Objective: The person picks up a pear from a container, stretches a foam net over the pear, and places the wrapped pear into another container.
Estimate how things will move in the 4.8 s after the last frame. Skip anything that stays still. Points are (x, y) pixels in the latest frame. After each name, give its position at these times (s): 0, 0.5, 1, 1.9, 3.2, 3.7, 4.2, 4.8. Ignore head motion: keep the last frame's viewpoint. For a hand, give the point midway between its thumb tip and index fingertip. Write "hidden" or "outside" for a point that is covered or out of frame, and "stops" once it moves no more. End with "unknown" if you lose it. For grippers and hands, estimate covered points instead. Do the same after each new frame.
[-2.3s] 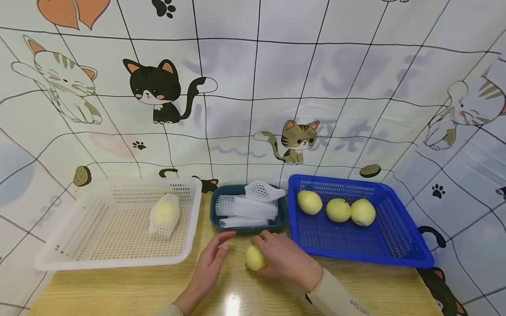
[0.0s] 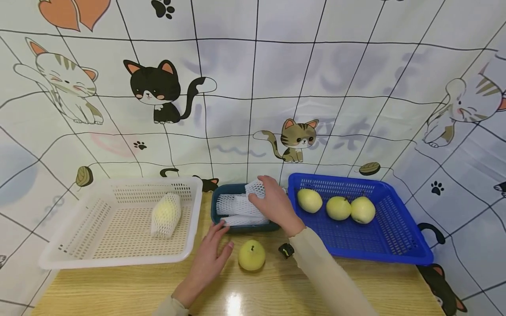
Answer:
white foam net sleeve: (256, 189) (255, 189) (256, 188) (260, 201) (261, 235) (265, 254) (255, 256) (249, 256)
left hand: (233, 235) (232, 237) (232, 237) (232, 231) (241, 230) (246, 232) (249, 229) (250, 230)
right hand: (257, 186) (263, 186) (267, 186) (271, 198) (292, 218) (266, 222) (259, 230) (266, 241)

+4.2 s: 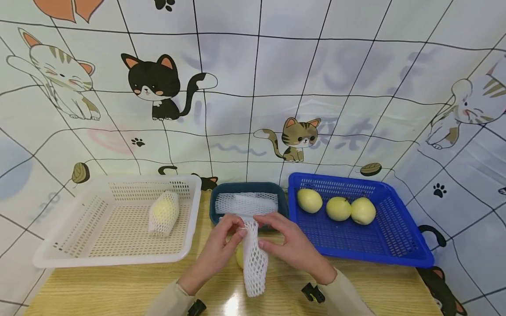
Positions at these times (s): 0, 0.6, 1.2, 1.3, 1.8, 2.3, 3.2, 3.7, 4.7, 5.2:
left hand: (248, 230) (250, 231) (239, 227) (239, 228) (239, 234) (239, 238) (237, 241) (238, 246) stops
right hand: (259, 230) (266, 242) (264, 236) (263, 237) (265, 241) (269, 244) (268, 243) (269, 246) stops

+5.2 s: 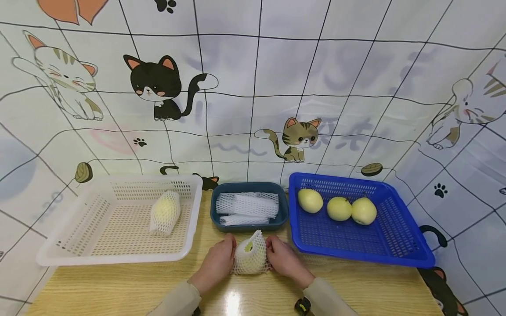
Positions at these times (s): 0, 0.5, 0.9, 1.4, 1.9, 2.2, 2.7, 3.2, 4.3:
yellow pear: (251, 256) (251, 256) (251, 256) (251, 258) (252, 254) (252, 248) (249, 242) (246, 241) (251, 243)
white foam net sleeve: (251, 255) (251, 254) (251, 253) (251, 255) (252, 251) (252, 247) (248, 243) (245, 243) (250, 243)
left hand: (237, 246) (237, 248) (250, 253) (251, 258) (253, 256) (253, 250) (248, 242) stops
right hand: (269, 249) (273, 246) (258, 254) (257, 257) (258, 254) (260, 247) (265, 253) (262, 259) (266, 235)

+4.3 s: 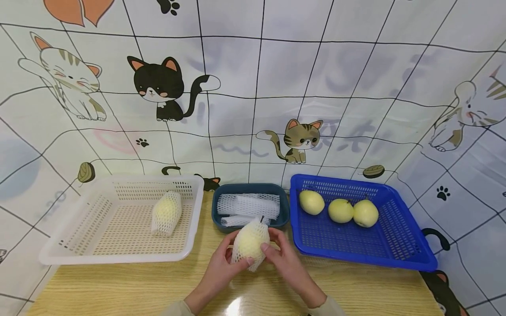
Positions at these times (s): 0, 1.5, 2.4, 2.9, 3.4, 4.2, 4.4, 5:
yellow pear: (251, 244) (253, 248) (240, 244) (215, 229) (176, 211) (144, 196) (143, 196) (140, 200)
white foam net sleeve: (251, 244) (252, 252) (240, 249) (215, 233) (176, 211) (143, 198) (141, 198) (138, 202)
left hand: (251, 244) (241, 230) (246, 240) (223, 224) (183, 206) (147, 197) (144, 196) (140, 200)
right hand: (267, 237) (262, 239) (264, 236) (256, 240) (221, 259) (188, 271) stops

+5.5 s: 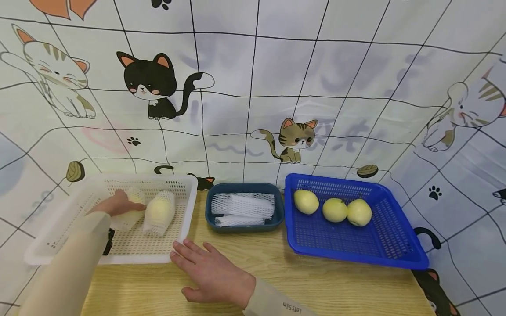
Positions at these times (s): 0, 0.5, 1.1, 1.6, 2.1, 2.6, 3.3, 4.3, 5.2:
yellow pear: (132, 203) (134, 214) stops
white foam net sleeve: (130, 206) (133, 217) stops
left hand: (136, 203) (141, 194) (139, 193) (155, 172) (190, 176) (237, 201) (300, 270) (305, 273) (306, 274)
right hand: (179, 274) (179, 274) (178, 274) (211, 260) (259, 240) (306, 226) (310, 199) (308, 190) (305, 202)

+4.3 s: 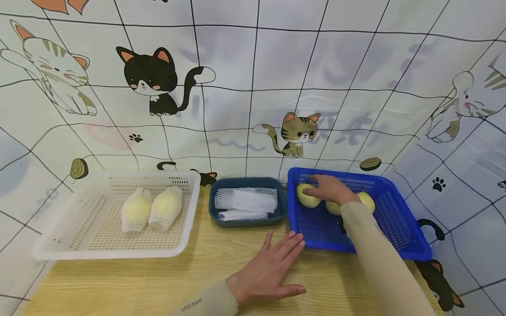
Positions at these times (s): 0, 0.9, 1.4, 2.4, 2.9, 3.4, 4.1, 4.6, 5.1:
yellow pear: (308, 195) (308, 198) (314, 190) (315, 197) (299, 216) (269, 246) (247, 257) stops
left hand: (308, 266) (308, 267) (308, 266) (276, 230) (246, 216) (234, 218) (227, 225) stops
right hand: (310, 185) (307, 196) (313, 189) (314, 194) (297, 211) (265, 244) (245, 256) stops

